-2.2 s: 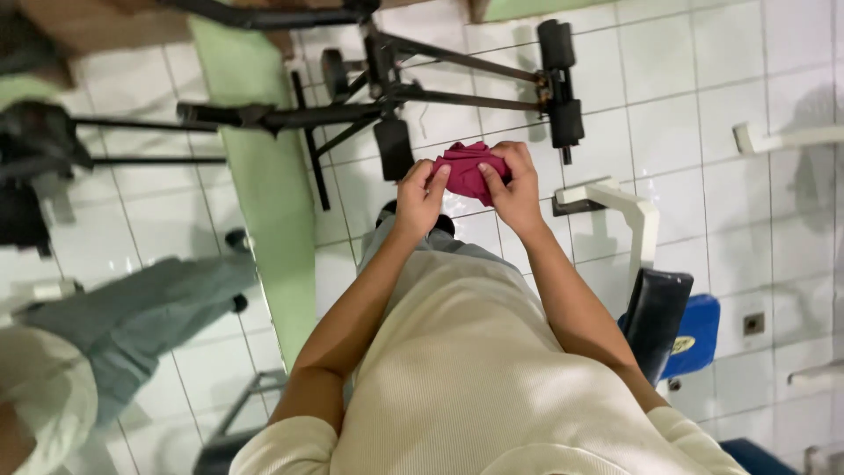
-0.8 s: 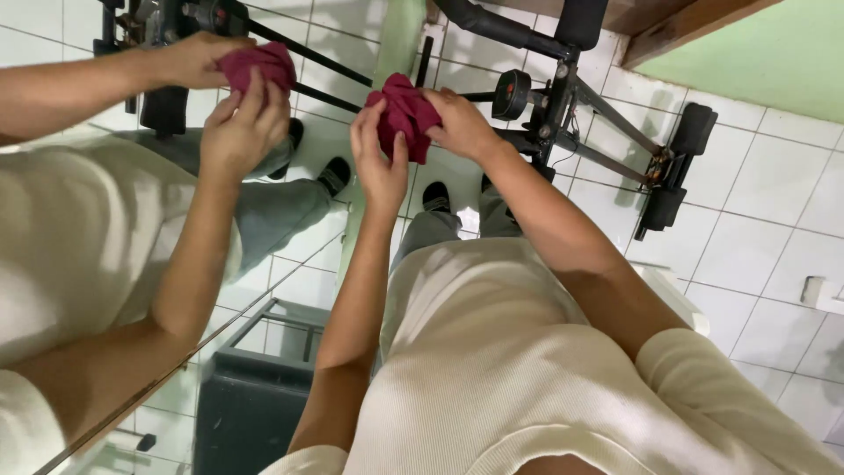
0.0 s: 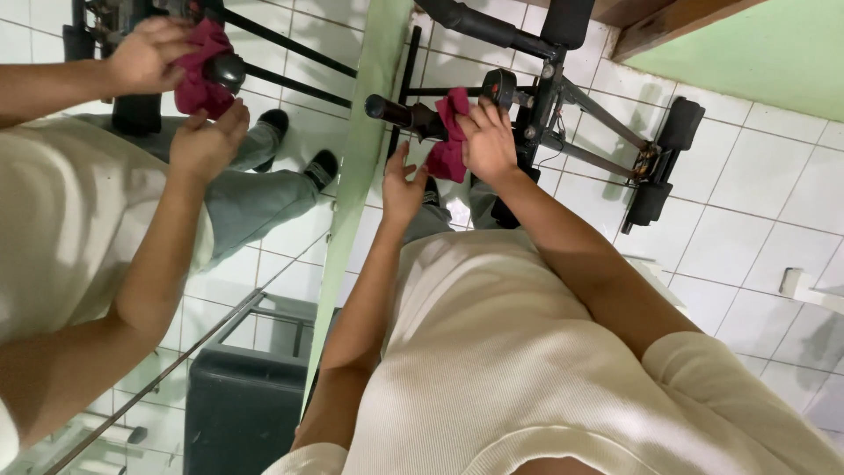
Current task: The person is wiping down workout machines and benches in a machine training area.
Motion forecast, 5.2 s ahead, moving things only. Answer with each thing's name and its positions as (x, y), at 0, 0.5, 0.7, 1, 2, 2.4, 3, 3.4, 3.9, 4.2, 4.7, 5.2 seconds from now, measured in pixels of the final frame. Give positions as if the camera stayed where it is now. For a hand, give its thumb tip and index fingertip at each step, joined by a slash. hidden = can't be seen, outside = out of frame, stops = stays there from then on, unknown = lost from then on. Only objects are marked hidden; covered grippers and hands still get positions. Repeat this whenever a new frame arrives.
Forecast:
magenta cleaning cloth: (451, 136) (446, 141) (477, 150) (448, 132) (452, 122) (503, 139) (512, 136) (514, 155) (518, 160) (525, 195) (532, 191) (524, 187)
left hand: (423, 164)/(403, 139) (420, 153)/(403, 130) (433, 172)/(425, 155) (465, 168)/(464, 155) (459, 156)/(469, 145) (460, 160)/(468, 149) (463, 164)/(470, 152) (462, 165)/(470, 155) (471, 168)/(476, 146) (468, 174)/(477, 150) (464, 179)/(471, 159) (474, 216)/(482, 184)
right hand: (465, 141)/(458, 119) (448, 153)/(458, 113) (477, 158)/(488, 126) (451, 152)/(454, 124) (455, 159)/(445, 112) (503, 151)/(493, 147) (519, 151)/(518, 122) (523, 163)/(505, 158) (517, 163)/(507, 151) (522, 205)/(510, 191) (530, 196)/(516, 181) (514, 191)/(511, 174)

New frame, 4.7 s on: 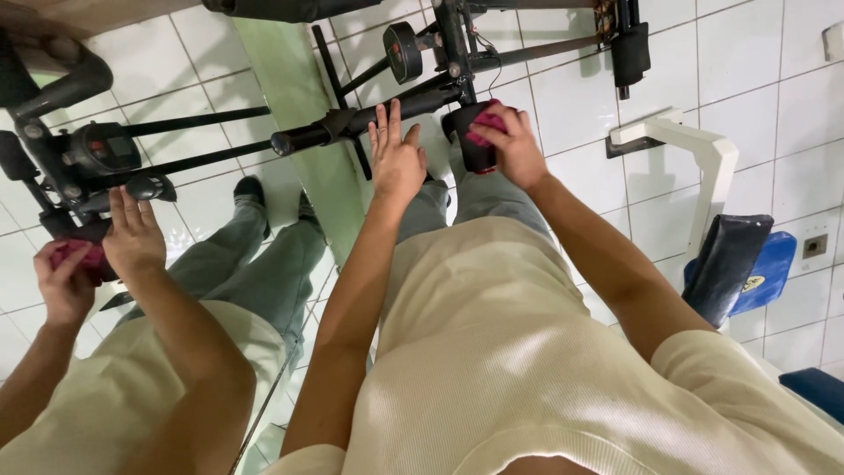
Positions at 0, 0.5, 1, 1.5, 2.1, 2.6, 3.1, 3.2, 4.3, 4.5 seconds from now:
magenta cleaning cloth: (487, 125) (477, 126) (479, 119) (474, 116) (471, 108) (468, 111) (478, 125) (463, 120) (460, 150) (468, 137)
left hand: (421, 151)/(416, 129) (454, 177)/(444, 144) (466, 169)/(458, 145) (459, 173)/(457, 150) (486, 162)/(470, 163) (480, 155)/(456, 158) (490, 142)/(454, 148) stops
right hand: (488, 132)/(466, 126) (471, 136)/(458, 122) (481, 137)/(464, 125) (467, 145)/(452, 131) (468, 128)/(458, 122) (477, 128)/(465, 131) (479, 141)/(464, 147) (488, 144)/(460, 146) (487, 148)/(463, 152) (495, 127)/(476, 133)

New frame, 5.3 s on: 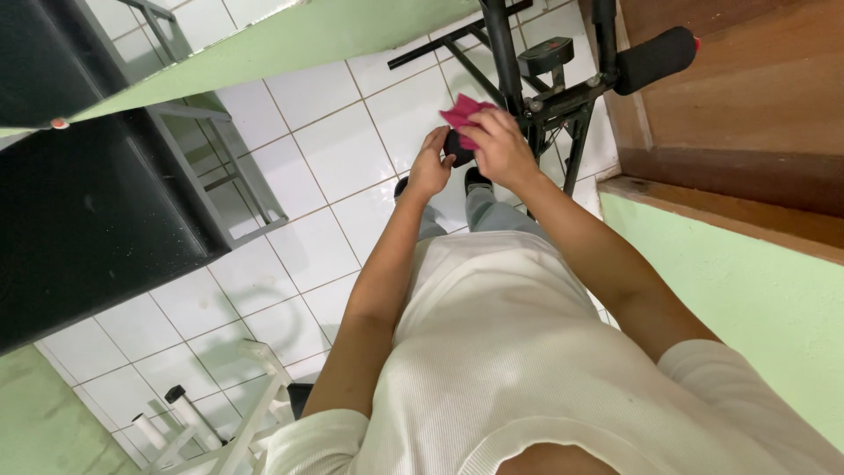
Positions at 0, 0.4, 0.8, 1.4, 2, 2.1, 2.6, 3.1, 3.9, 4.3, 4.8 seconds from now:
magenta cleaning cloth: (467, 119) (462, 137) (446, 142) (466, 142) (478, 127) (456, 137) (482, 122) (494, 119) (470, 138) (457, 137) (452, 139)
right hand: (478, 141)/(460, 130) (472, 156)/(457, 137) (458, 164)/(436, 138) (476, 169)/(461, 147) (481, 152)/(470, 127) (466, 160)/(447, 134) (483, 149)/(474, 120) (495, 144)/(485, 115) (482, 163)/(467, 136) (472, 161)/(455, 132) (469, 159)/(450, 130)

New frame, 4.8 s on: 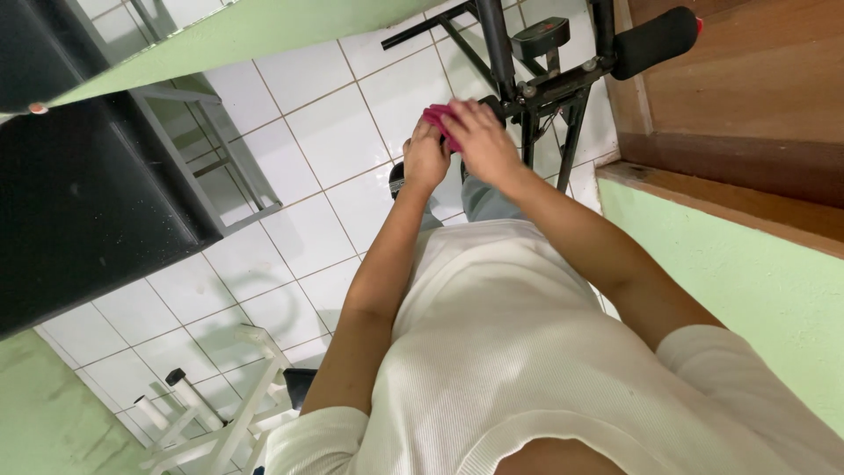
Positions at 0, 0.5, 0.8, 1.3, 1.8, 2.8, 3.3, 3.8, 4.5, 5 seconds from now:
magenta cleaning cloth: (443, 123) (460, 117) (472, 126) (457, 126) (521, 108) (674, 18) (661, 21) (649, 44) (679, 27) (697, 2)
left hand: (449, 143)/(444, 124) (451, 135)/(445, 118) (447, 132)/(444, 112) (453, 149)/(446, 113) (475, 138)/(471, 99) (605, 81)/(626, 37) (618, 75)/(621, 41) (616, 80)/(617, 50) (619, 69)/(624, 33) (624, 59)/(628, 30)
right hand: (461, 143)/(441, 114) (472, 140)/(458, 113) (488, 155)/(472, 124) (463, 149)/(448, 125) (529, 130)/(515, 113) (662, 57)/(670, 18) (662, 48)/(663, 11) (644, 70)/(640, 46) (678, 63)/(681, 24) (690, 43)/outside

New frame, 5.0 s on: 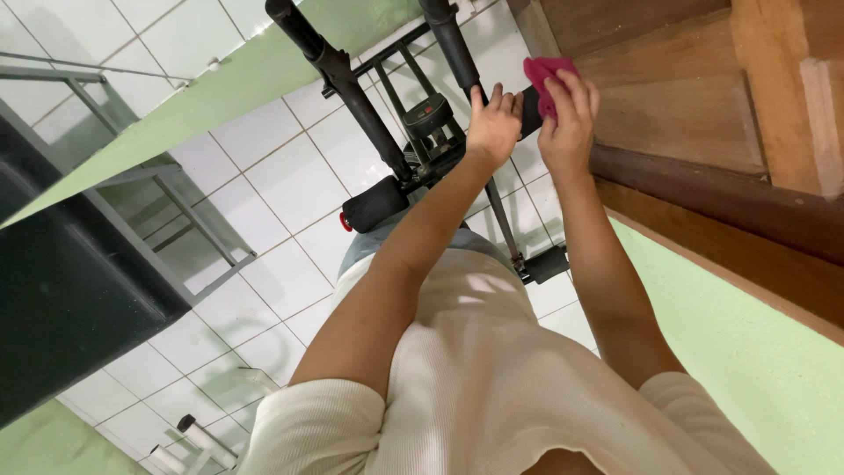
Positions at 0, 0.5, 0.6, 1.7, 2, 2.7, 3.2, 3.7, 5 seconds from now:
magenta cleaning cloth: (547, 80) (553, 91) (552, 91) (560, 96) (534, 107) (556, 100) (565, 103) (550, 111) (558, 141)
right hand: (552, 116)/(546, 81) (550, 121)/(546, 86) (543, 127)/(539, 88) (562, 122)/(558, 90) (532, 140)/(532, 103) (553, 131)/(560, 95) (557, 128)/(574, 94) (545, 131)/(565, 103) (550, 154)/(567, 133)

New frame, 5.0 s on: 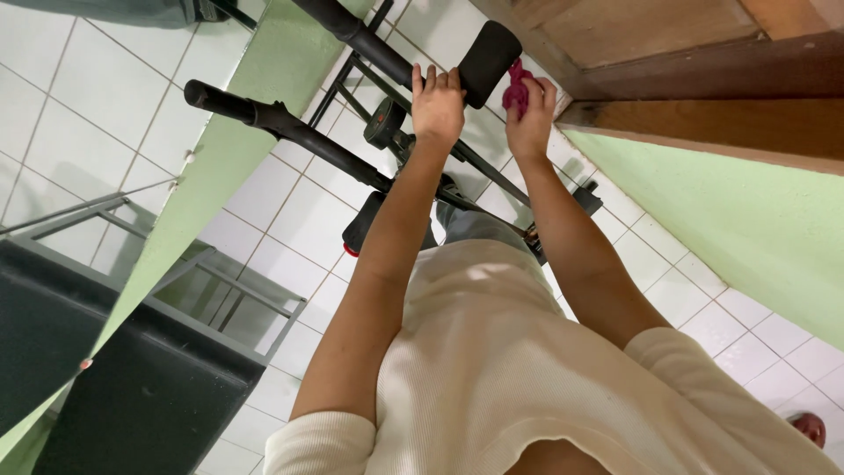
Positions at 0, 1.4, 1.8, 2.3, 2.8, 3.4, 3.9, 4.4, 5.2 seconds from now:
magenta cleaning cloth: (517, 90) (494, 66) (499, 70) (501, 68) (505, 59) (499, 53) (508, 56) (498, 104) (580, 229)
left hand: (459, 92)/(448, 69) (474, 110)/(459, 73) (477, 113)/(447, 70) (475, 104)/(446, 67) (470, 103)/(454, 61) (477, 105)/(467, 66) (460, 100)/(458, 53) (470, 104)/(463, 71) (550, 221)/(563, 201)
right hand: (515, 106)/(522, 78) (501, 102)/(495, 61) (506, 99)/(498, 62) (509, 93)/(498, 55) (518, 83)/(498, 50) (507, 80)/(500, 40) (516, 86)/(514, 38) (497, 124)/(506, 86) (569, 242)/(596, 220)

